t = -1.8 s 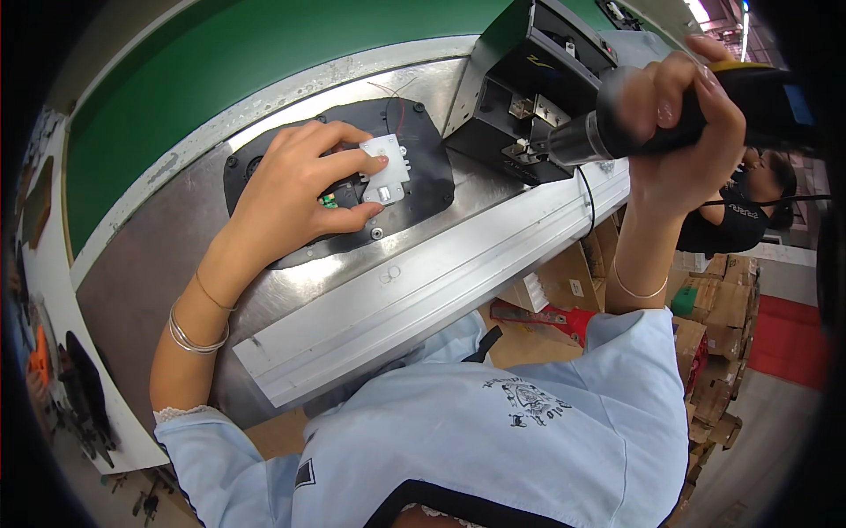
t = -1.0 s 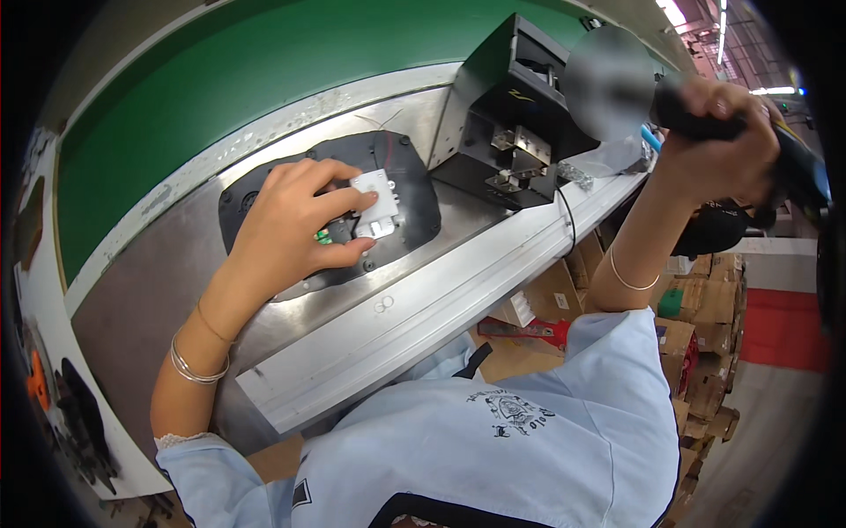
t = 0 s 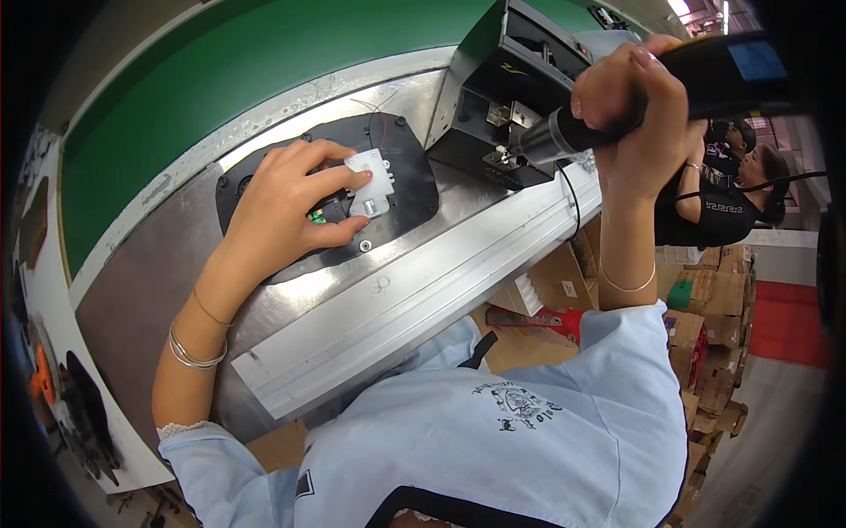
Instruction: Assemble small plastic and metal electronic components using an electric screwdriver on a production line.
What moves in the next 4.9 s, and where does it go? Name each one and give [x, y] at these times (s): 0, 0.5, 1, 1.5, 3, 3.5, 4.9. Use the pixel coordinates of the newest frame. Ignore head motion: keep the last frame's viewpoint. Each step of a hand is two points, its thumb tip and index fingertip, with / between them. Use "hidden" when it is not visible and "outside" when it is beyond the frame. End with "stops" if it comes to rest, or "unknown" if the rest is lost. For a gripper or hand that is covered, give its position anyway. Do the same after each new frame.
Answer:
black and yellow electric screwdriver: [654, 90] [554, 64] [526, 64] [684, 118] [442, 26] [422, 41] [671, 89]
black plastic base plate with white module: [328, 194] [337, 192] [334, 195] [332, 190] [352, 187] [354, 190] [332, 186]
left hand: [355, 219]/[357, 182] [361, 219]/[363, 185] [360, 223]/[360, 187] [360, 219]/[363, 181] [375, 221]/[345, 132] [375, 222]/[348, 137] [362, 220]/[336, 141]
right hand: [647, 66]/[635, 51] [486, 24]/[502, 16] [453, 26]/[471, 21] [720, 98]/[697, 65] outside outside [662, 64]/[651, 50]

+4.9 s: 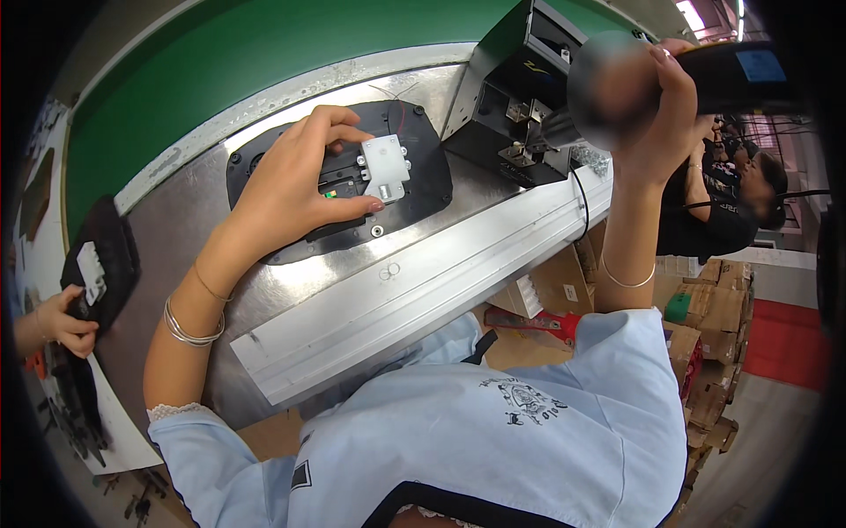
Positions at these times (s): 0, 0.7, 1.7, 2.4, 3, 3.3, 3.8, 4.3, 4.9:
black and yellow electric screwdriver: [674, 87] [479, 33] [430, 40] [582, 153] [601, 148] [658, 158] [670, 120] [649, 97] [579, 81]
black plastic base plate with white module: [340, 178] [359, 180] [365, 179] [291, 28] [312, 11] stops
black plastic base plate with white module: [100, 268] [100, 268] [100, 268] [100, 268] [134, 277] [282, 228] [361, 209] [345, 201] [333, 190]
left hand: [372, 205]/[352, 126] [380, 201]/[361, 125] [385, 203]/[365, 129] [233, 72]/[206, 25] [153, 263]/[145, 220] [318, 224]/[308, 171] [386, 181]/[399, 125] [368, 148]/[394, 115] [391, 215]/[388, 144]
right hand: [666, 65]/[656, 51] outside [333, 23]/[383, 8] [570, 135]/[543, 72] [620, 120]/[592, 72] [687, 134]/[658, 65] [681, 92]/[671, 60] [660, 67]/[651, 54] [570, 55]/[549, 30]

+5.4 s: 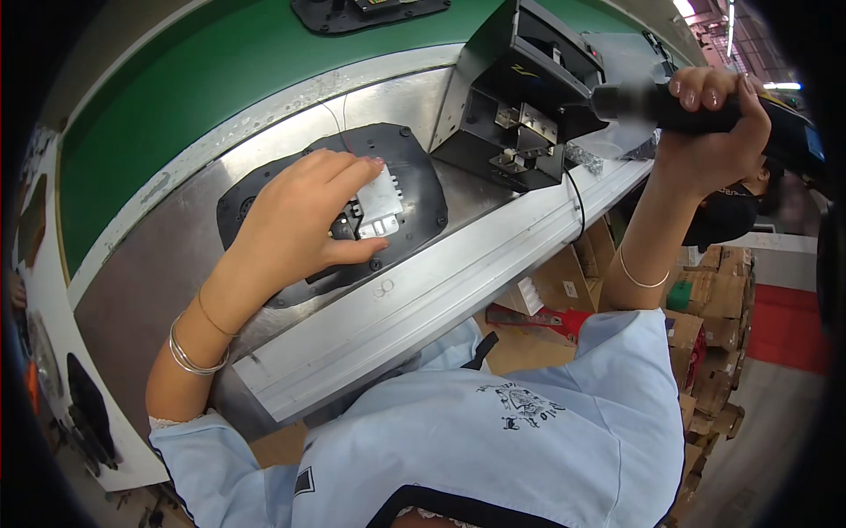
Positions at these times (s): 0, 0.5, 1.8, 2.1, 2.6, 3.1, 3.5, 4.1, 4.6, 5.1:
black and yellow electric screwdriver: [714, 112] [724, 111] [554, 72] [532, 75] [522, 80] [677, 128] [675, 122] [577, 105] [546, 96] [533, 102]
right hand: [754, 102]/[728, 99] [750, 93]/[737, 89] [518, 38]/[493, 11] [500, 38]/[475, 15] [441, 27]/[462, 23] [703, 101]/[690, 63] [675, 92]/[668, 74] [558, 79]/[535, 35] [531, 70]/[510, 43] [515, 76]/[498, 52]

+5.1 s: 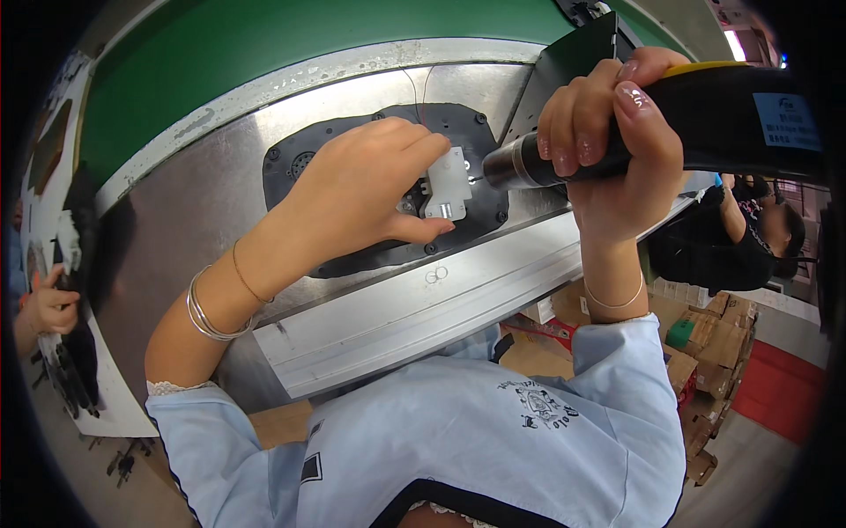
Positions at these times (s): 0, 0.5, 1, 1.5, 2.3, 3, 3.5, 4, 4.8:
black and yellow electric screwdriver: [648, 129] [701, 160] [738, 166] [719, 168] [614, 72] [717, 155] [744, 163] [723, 169] [593, 95]
left hand: [435, 225]/[445, 147] [439, 218]/[440, 151] [433, 215]/[436, 149] [441, 216]/[439, 126] [451, 220]/[430, 128] [442, 216]/[439, 148] [436, 215]/[434, 151] [438, 213]/[433, 150] [445, 219]/[431, 160]
right hand: [639, 102]/[627, 76] [704, 135]/[684, 82] [738, 135]/[735, 122] [738, 134]/[723, 88] [549, 37]/[541, 14] [730, 127]/[705, 51] [742, 128]/[740, 115] [731, 136]/[713, 81] [566, 65]/[536, 10]

